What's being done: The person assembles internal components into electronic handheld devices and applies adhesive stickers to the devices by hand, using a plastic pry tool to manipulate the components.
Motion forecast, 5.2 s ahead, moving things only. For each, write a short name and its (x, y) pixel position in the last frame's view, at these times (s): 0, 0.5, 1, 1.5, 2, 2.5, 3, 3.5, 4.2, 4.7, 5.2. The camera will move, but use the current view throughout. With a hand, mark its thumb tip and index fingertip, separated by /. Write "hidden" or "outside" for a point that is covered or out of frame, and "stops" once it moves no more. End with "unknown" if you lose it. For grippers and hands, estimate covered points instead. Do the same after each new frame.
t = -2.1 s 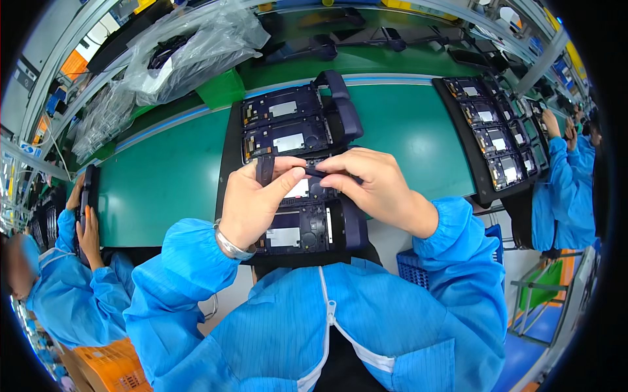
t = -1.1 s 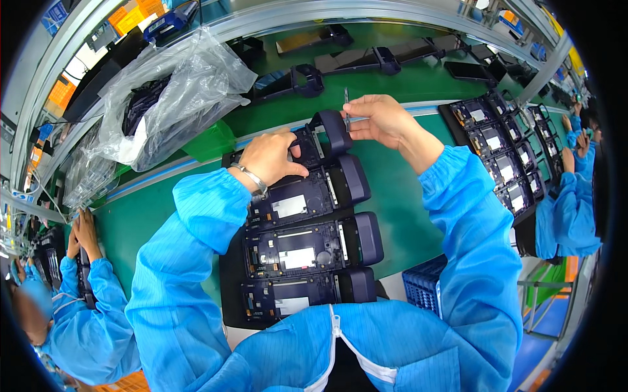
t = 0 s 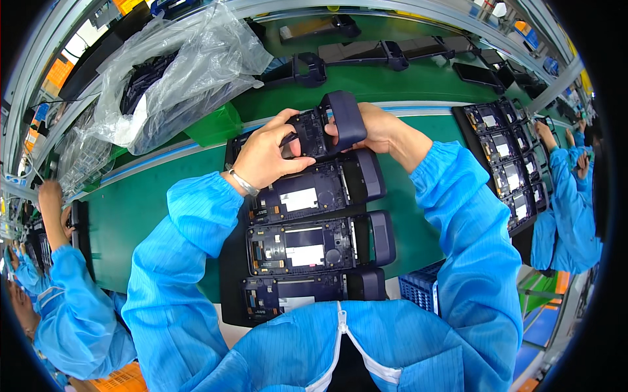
dark purple handheld device housing: (308, 132) (313, 138) (297, 150) stops
thin dark plastic strip: hidden hidden hidden (350, 163) (359, 172) (374, 212) (381, 165) (381, 164) hidden hidden hidden
thin dark plastic strip: hidden hidden hidden (326, 164) (314, 178) hidden hidden hidden hidden hidden hidden
thin dark plastic strip: hidden hidden (290, 130) (314, 164) (302, 173) hidden hidden hidden hidden hidden (300, 187)
left hand: (308, 161)/(288, 153) (312, 161)/(292, 151) (314, 143)/(310, 130) (349, 169)/(357, 176) (345, 192)/(344, 181) (349, 203)/(356, 191) (307, 220)/(305, 190) (307, 221)/(297, 198) (309, 217)/(291, 202) (312, 217)/(296, 199) (316, 215)/(295, 200)
right hand: (326, 127)/(328, 123) (344, 129)/(337, 129) (364, 155)/(369, 133) (359, 155)/(353, 152) (377, 153)/(369, 150) (378, 205)/(362, 198) (385, 164)/(381, 166) (383, 163)/(380, 164) (343, 178)/(340, 175) (336, 183)/(339, 172) (349, 196)/(344, 181)

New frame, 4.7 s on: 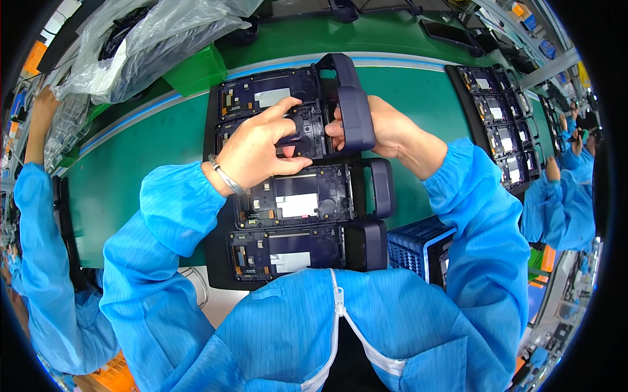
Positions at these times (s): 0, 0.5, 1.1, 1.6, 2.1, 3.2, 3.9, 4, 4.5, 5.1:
dark purple handheld device housing: (306, 130) (308, 136) (286, 134) stops
dark purple handheld device housing: (310, 195) (310, 195) (310, 195) (310, 195) (310, 186) (318, 181) (318, 181) (318, 182) (317, 178) (304, 184)
thin dark plastic strip: hidden hidden (344, 134) (344, 143) (385, 155) hidden hidden hidden hidden hidden
thin dark plastic strip: hidden (290, 129) (284, 130) (308, 125) hidden (303, 192) (302, 191) (301, 192) (318, 182) (341, 167)
left hand: (304, 162)/(286, 143) (308, 159)/(285, 143) (328, 149)/(325, 142) (336, 152)/(332, 140) (299, 204)/(299, 163) (313, 215)/(321, 157) (313, 215)/(318, 156) (314, 216)/(318, 157) (312, 211)/(315, 144) (322, 185)/(319, 170)
right hand: (329, 125)/(332, 115) (346, 133)/(340, 119) (360, 125)/(350, 116) (359, 144)/(357, 132) (391, 153)/(389, 160) (353, 172)/(352, 170) (344, 168)/(342, 163) (342, 163)/(340, 161) (402, 137)/(395, 129) (355, 171)/(348, 160)

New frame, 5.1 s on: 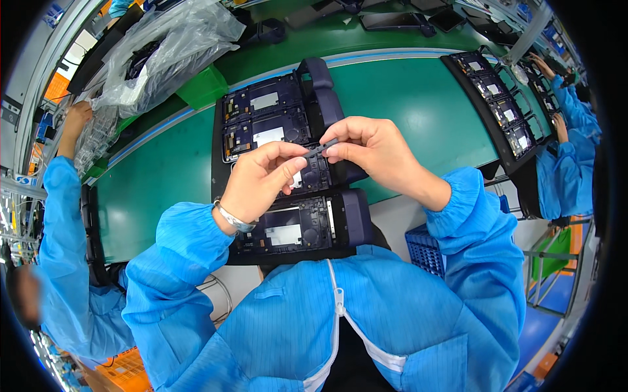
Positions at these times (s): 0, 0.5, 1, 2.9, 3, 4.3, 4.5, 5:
thin dark plastic strip: (320, 149) (329, 166) (391, 186) hidden hidden hidden hidden hidden
left hand: (304, 165)/(304, 155) (302, 163)/(306, 153) (298, 261)/(300, 205) (302, 254)/(305, 212) (301, 255)/(304, 213) (314, 167)/(311, 158) (299, 142)/(299, 137) unknown
right hand: (332, 150)/(325, 142) (340, 145)/(323, 157) (392, 190)/(389, 184) (370, 206)/(365, 202) (372, 206)/(366, 202) (367, 157)/(359, 133) (313, 135)/(309, 119) (331, 29)/(328, 31)

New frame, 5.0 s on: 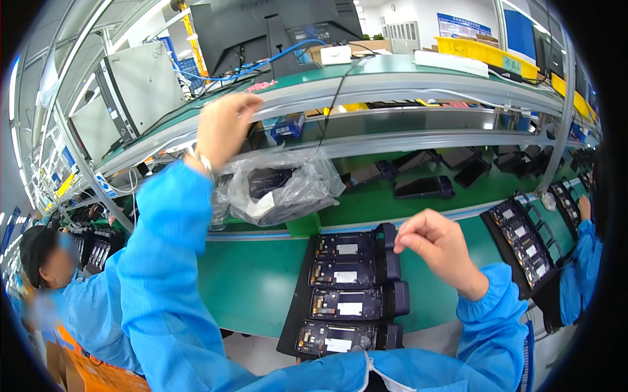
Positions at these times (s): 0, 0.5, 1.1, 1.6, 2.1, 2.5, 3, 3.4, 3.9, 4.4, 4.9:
handful of tiny pink parts: hidden hidden hidden hidden (276, 202) (336, 298) (340, 305) hidden hidden hidden hidden
left hand: (256, 107)/(257, 100) (265, 85)/(276, 80) (262, 81)/(264, 80) (231, 65)/(231, 60) (267, 204)/(272, 199) (330, 295)/(339, 294) (332, 290)/(345, 292) (336, 296)/(342, 293) (340, 322)/(348, 318) (322, 362)/(332, 369) (340, 358)/(350, 366)
right hand: (404, 238)/(403, 238) (419, 253)/(416, 249) (419, 254)/(417, 249) (415, 255)/(413, 251) (394, 261)/(390, 260) (338, 286)/(333, 283) (352, 287)/(349, 284) (346, 296)/(345, 293) (354, 327)/(355, 322) (361, 340)/(361, 339) (355, 348)/(354, 347)

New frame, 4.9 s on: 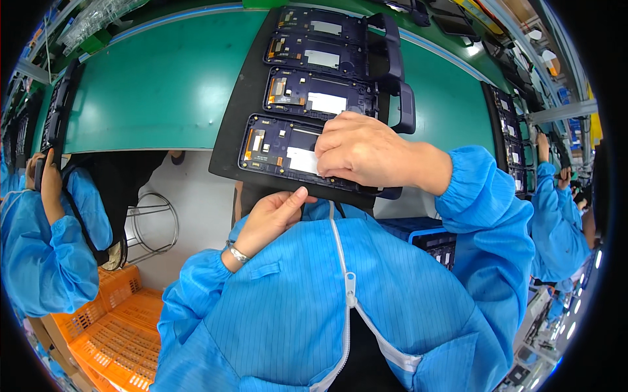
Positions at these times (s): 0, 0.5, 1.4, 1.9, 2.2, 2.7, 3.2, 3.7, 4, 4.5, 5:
handful of tiny pink parts: hidden hidden hidden (315, 168) (321, 163) (298, 165) (274, 169) (249, 172) (245, 172) stops
left hand: (304, 189)/(314, 203) (308, 181)/(304, 209) (294, 190)/(302, 210) (300, 136)/(335, 138) (309, 134)/(341, 133) (341, 146)/(357, 144) (309, 156)/(329, 153) (239, 156)/(259, 146) (235, 157)/(254, 146) (232, 155)/(251, 145) unknown
right hand: (332, 175)/(333, 173) (339, 173)/(334, 170) (380, 151)/(360, 141) (357, 163)/(347, 154) (351, 165)/(342, 156) (370, 150)/(369, 140) (359, 115)/(357, 109) (351, 113)/(351, 112) (352, 113)/(350, 111) (354, 115)/(355, 111) (364, 113)/(355, 110)

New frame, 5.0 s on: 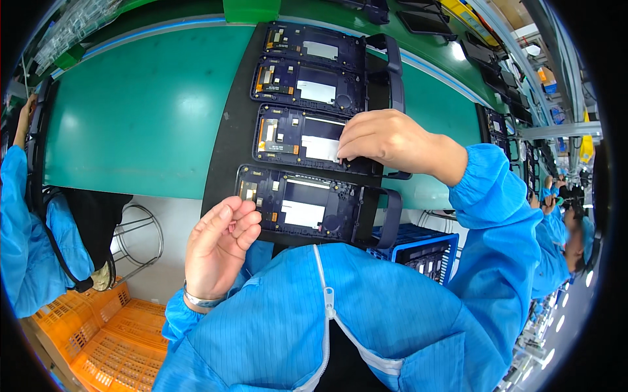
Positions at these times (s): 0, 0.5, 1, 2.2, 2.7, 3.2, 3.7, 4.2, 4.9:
handful of tiny pink parts: (233, 229) (232, 229) hidden (232, 228) (232, 228) (231, 229) (231, 229) (232, 230) (260, 214)
right hand: (360, 159)/(352, 156) (350, 157)/(350, 155) (353, 154)/(352, 155) (352, 158)/(356, 157) (357, 168)/(357, 161) (366, 164)/(351, 156) (369, 166)/(350, 157) (353, 160)/(352, 155) (346, 152)/(349, 148)

